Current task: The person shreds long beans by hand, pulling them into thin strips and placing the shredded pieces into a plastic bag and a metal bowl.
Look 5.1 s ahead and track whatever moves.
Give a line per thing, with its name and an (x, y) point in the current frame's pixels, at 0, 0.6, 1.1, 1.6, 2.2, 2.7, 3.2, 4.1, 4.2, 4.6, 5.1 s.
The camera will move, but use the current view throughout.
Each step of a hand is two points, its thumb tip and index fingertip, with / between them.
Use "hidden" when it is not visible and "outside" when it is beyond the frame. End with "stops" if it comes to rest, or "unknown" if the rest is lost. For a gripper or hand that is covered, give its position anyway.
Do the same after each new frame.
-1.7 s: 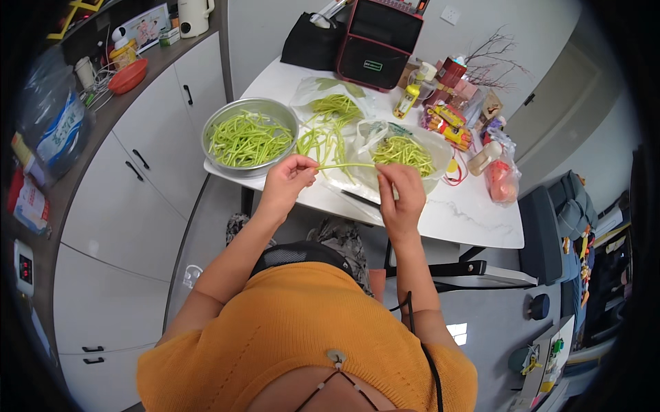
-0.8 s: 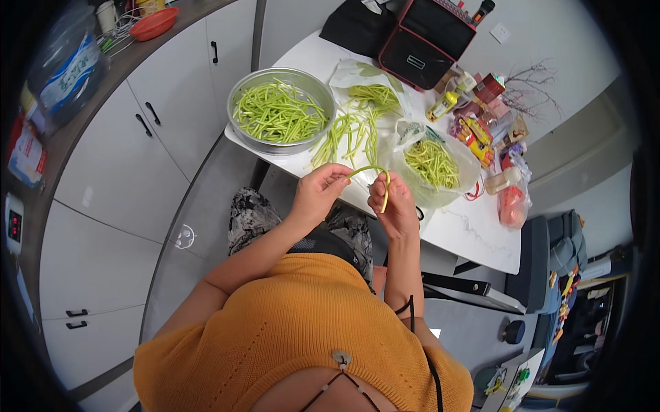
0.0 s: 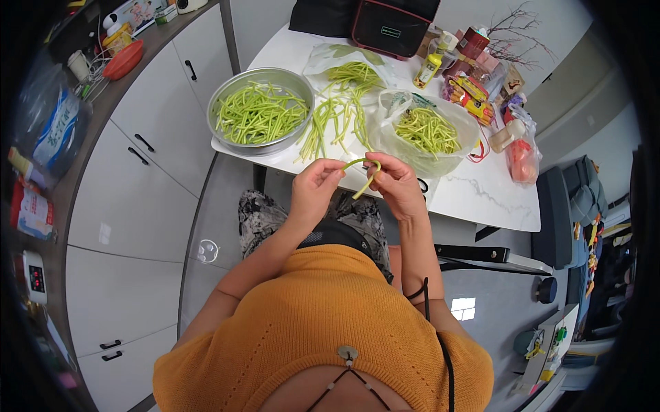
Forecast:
long green bean: (367, 160) (361, 158) (370, 165) (367, 171) (358, 162) (304, 160) (315, 158) (331, 167) (330, 167) (345, 171) (341, 182)
left hand: (340, 173)/(343, 166) (346, 176)/(348, 169) (345, 175)/(347, 170) (348, 181)/(351, 175) (341, 171)/(345, 169) (298, 143)/(302, 138) (308, 150)/(310, 145) (328, 158)/(327, 153) (323, 154)/(323, 153) (337, 167)/(338, 171) (343, 173)/(341, 173)
right hand: (376, 172)/(368, 155) (390, 156)/(379, 145) (391, 174)/(362, 159) (381, 173)/(369, 162) (360, 183)/(363, 182) (391, 182)/(390, 179) (414, 141)/(418, 127) (347, 191)/(352, 191) (351, 188)/(354, 188) (362, 172)/(362, 171) (346, 192)/(338, 169)

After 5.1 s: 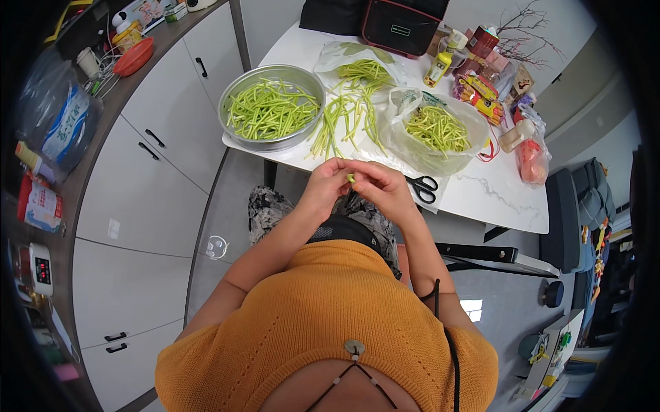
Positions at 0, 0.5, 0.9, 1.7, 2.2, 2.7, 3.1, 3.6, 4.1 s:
long green bean: (351, 178) (351, 170) (351, 174) (298, 123) hidden hidden hidden hidden hidden
long green bean: hidden hidden hidden hidden hidden (369, 126) (387, 146) (363, 157) (371, 160)
left hand: (352, 169)/(351, 170) (354, 171)/(352, 175) (345, 163)/(349, 167) (297, 111)/(294, 110) (273, 113)/(262, 98) (300, 136)/(300, 127) (322, 137)/(323, 120) (336, 152)/(338, 138) (350, 167)/(350, 160)
right hand: (356, 189)/(348, 165) (360, 179)/(357, 172) (358, 191)/(360, 182) (440, 122)/(447, 112) (346, 156)/(350, 151) (362, 147)/(368, 149) (396, 170)/(396, 171) (389, 181)/(390, 180) (392, 184)/(377, 155)

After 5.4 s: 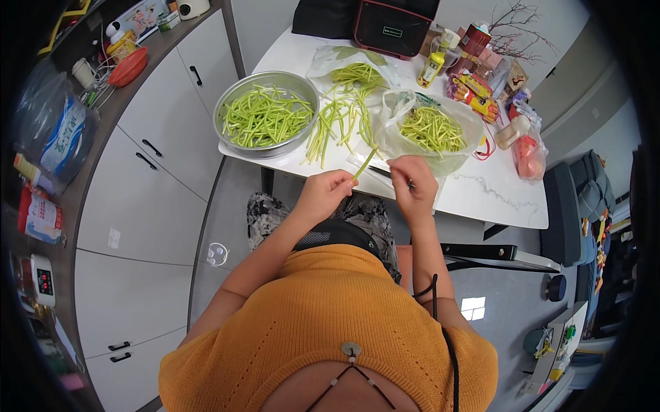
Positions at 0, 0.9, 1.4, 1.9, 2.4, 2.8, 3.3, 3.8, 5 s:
long green bean: (364, 165) (368, 170) (373, 167) (373, 175) (369, 174) (339, 173) (311, 142) (332, 154) (368, 162)
left hand: (352, 185)/(354, 184) (354, 186)/(356, 184) (353, 182)/(358, 185) (357, 186)/(361, 192) (358, 187)/(363, 192) (340, 164)/(348, 166) (313, 144)/(319, 142) (338, 159)/(337, 159) (355, 173)/(357, 173)
right hand: (395, 168)/(393, 157) (380, 162)/(381, 160) (399, 170)/(377, 158) (395, 176)/(374, 169) (378, 163)/(375, 162) (365, 177)/(367, 174) (436, 136)/(441, 126) (352, 177)/(356, 166) (387, 157)/(381, 158)

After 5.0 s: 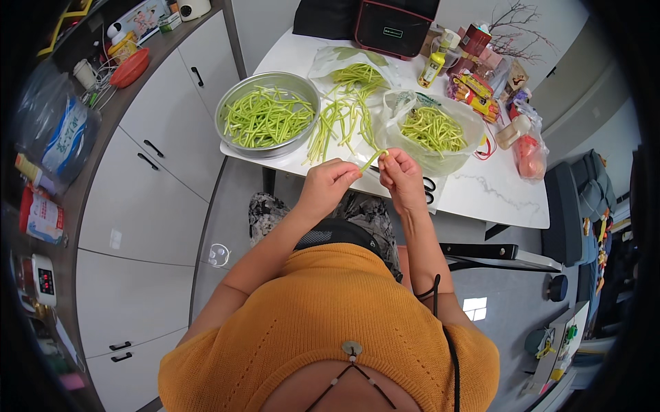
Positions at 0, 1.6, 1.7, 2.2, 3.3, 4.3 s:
long green bean: (369, 162) (309, 146) (286, 119) hidden hidden hidden
long green bean: hidden hidden hidden (344, 131) (358, 162) (371, 178)
left hand: (356, 172)/(358, 173) (310, 144)/(313, 143) (287, 126)/(287, 123) (282, 140)/(280, 131) (337, 156)/(343, 147) (359, 186)/(361, 181)
right hand: (388, 156)/(382, 158) (397, 156)/(397, 150) (426, 136)/(427, 127) (350, 140)/(352, 133) (377, 182)/(374, 178) (381, 169)/(374, 165)

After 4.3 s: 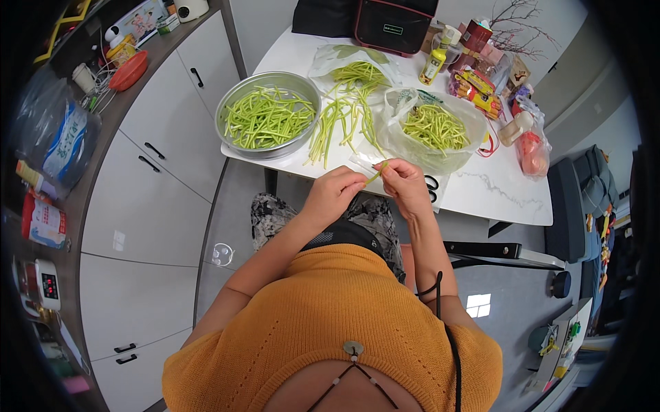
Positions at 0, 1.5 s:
long green bean: (373, 177) (319, 142)
left hand: (361, 186)/(363, 181) (322, 148)/(327, 148)

